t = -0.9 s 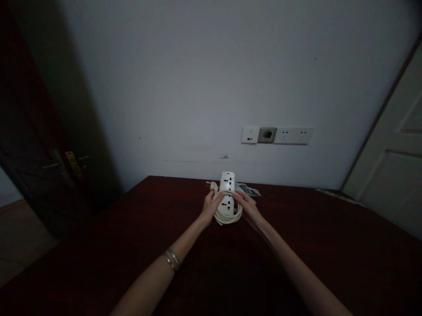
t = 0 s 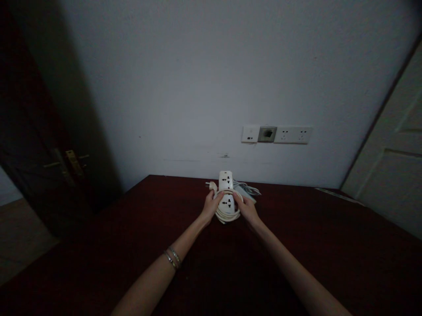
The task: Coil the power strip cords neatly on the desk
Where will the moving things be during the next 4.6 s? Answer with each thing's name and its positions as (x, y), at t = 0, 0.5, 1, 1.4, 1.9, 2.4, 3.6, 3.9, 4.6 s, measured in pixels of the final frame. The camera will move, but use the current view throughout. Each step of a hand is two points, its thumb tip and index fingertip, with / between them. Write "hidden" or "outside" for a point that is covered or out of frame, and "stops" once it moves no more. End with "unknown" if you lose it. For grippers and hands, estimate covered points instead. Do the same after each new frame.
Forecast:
power strip with cream cord: (226, 195) (226, 194) (227, 197) (228, 198) (220, 191) (221, 192) (224, 193) (224, 193) (278, 191)
left hand: (224, 192)/(223, 191) (224, 192)/(222, 191) (225, 195)/(224, 193) (226, 197)/(225, 195) (217, 190)/(216, 190) (217, 191)/(217, 189) (219, 193)/(219, 190) (220, 192)/(220, 190) (271, 192)/(272, 190)
right hand: (233, 193)/(230, 199) (233, 194)/(228, 194) (234, 195)/(230, 198) (234, 196)/(232, 200) (224, 205)/(223, 199) (225, 204)/(226, 201) (221, 208)/(227, 198) (226, 202)/(229, 197) (282, 200)/(283, 199)

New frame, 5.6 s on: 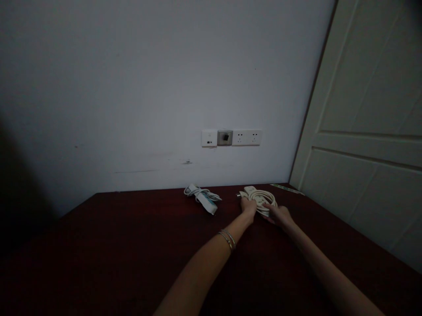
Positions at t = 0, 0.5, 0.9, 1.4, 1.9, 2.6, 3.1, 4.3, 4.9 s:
power strip with cream cord: (260, 199) (260, 200) (260, 201) (254, 206) stops
power strip with blue sockets and grey cord: (203, 198) (203, 198) (203, 198) (203, 198) (203, 198) (199, 200) (197, 198) (172, 217) (172, 222)
left hand: (256, 202)/(254, 198) (256, 203)/(255, 200) (256, 202)/(256, 201) (239, 200)/(244, 196) (177, 212)/(184, 209) (161, 218)/(167, 215) (161, 218)/(167, 215) (168, 202)/(179, 191) (179, 212)/(184, 203)

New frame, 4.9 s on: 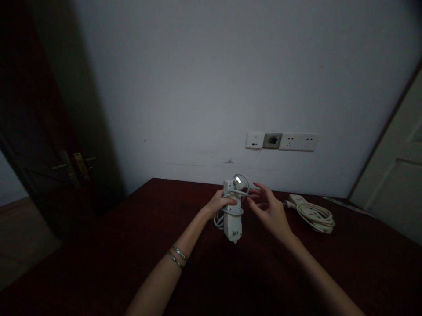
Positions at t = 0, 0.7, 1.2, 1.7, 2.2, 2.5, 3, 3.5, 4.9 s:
power strip with blue sockets and grey cord: (232, 211) (234, 219) (234, 219) (235, 221) (234, 222) (235, 223) (237, 225) (236, 226) (232, 231)
left hand: (237, 203)/(239, 197) (241, 209)/(241, 204) (238, 206)/(233, 183) (235, 199)/(237, 196) (234, 200)/(236, 195) (234, 201)/(237, 197) (237, 201)/(240, 197) (237, 203)/(239, 199) (224, 184)/(220, 182)
right hand: (249, 200)/(252, 185) (247, 201)/(250, 188) (248, 201)/(248, 186) (247, 200)/(247, 185) (247, 201)/(245, 186) (248, 200)/(245, 187) (251, 198)/(247, 190) (250, 197)/(248, 193) (231, 217)/(234, 198)

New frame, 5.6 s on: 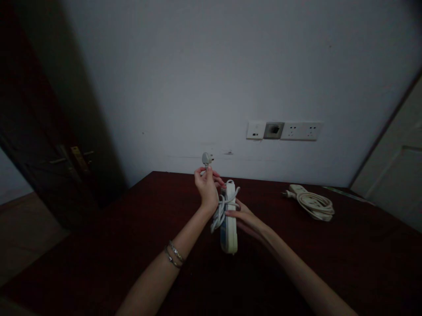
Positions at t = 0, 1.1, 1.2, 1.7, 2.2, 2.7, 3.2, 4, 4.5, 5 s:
power strip with blue sockets and grey cord: (229, 219) (250, 203) (252, 203) (257, 190) (255, 196) (261, 195) (261, 197) (258, 195) (245, 210) (237, 220)
left hand: (209, 166)/(206, 169) (214, 171)/(203, 168) (216, 173)/(206, 169) (216, 170)/(202, 163) (219, 173)/(221, 164) (226, 181)/(227, 180) (235, 188)/(239, 187) (207, 170)/(219, 171) (222, 178)/(221, 162) (233, 183)/(228, 171)
right hand: (226, 211)/(224, 196) (248, 198)/(244, 184) (247, 201)/(244, 183) (254, 192)/(254, 174) (256, 188)/(250, 182) (263, 184)/(258, 183) unknown

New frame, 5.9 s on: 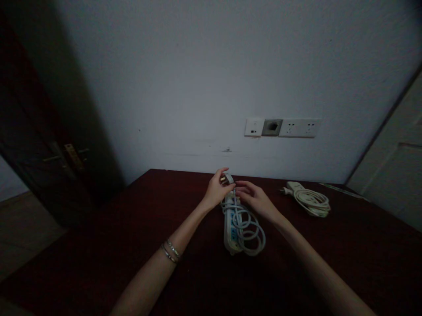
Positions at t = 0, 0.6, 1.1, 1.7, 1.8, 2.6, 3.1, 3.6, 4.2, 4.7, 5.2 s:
power strip with blue sockets and grey cord: (234, 223) (238, 224) (226, 216) (217, 208) (216, 206) (216, 212) (215, 217) (214, 219) (216, 217) (219, 219) (231, 229)
left hand: (235, 186)/(230, 170) (236, 212)/(232, 208) (234, 201)/(233, 201) (225, 189)/(227, 189) (224, 187)/(226, 187) (226, 188)/(227, 188) (227, 191)/(229, 190) (227, 193)/(227, 193) (222, 193)/(221, 194) (224, 208)/(213, 209) (237, 237)/(227, 231)
right hand: (236, 192)/(235, 184) (241, 190)/(245, 184) (245, 188)/(246, 184) (242, 194)/(238, 187) (242, 195)/(238, 188) (237, 196)/(230, 193) (238, 204)/(226, 195) (235, 198)/(231, 195) (280, 165)/(284, 160) (279, 165)/(283, 163) (281, 165)/(287, 164)

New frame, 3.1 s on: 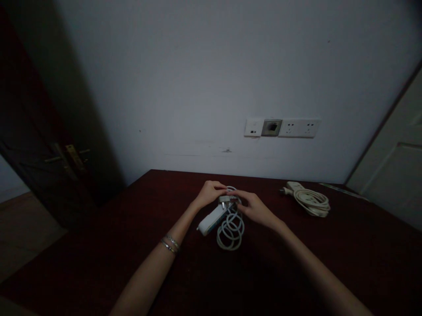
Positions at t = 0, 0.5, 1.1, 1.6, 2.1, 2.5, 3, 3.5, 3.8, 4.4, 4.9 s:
power strip with blue sockets and grey cord: (215, 217) (214, 219) (216, 217) (219, 218) (231, 228) (234, 217) (194, 176) (199, 179) (214, 170) (225, 173) (222, 180)
left hand: (227, 191)/(229, 190) (227, 193)/(227, 193) (222, 193)/(221, 194) (224, 208)/(213, 209) (238, 237)/(227, 231) (224, 220)/(226, 209) (195, 177)/(193, 175) (197, 182)/(200, 178) (214, 172)/(213, 170) (225, 175)/(219, 170) (213, 186)/(214, 177)
right hand: (238, 204)/(226, 194) (235, 197)/(231, 195) (279, 165)/(284, 160) (278, 164)/(283, 163) (281, 164)/(287, 164) (303, 161)/(313, 162) unknown

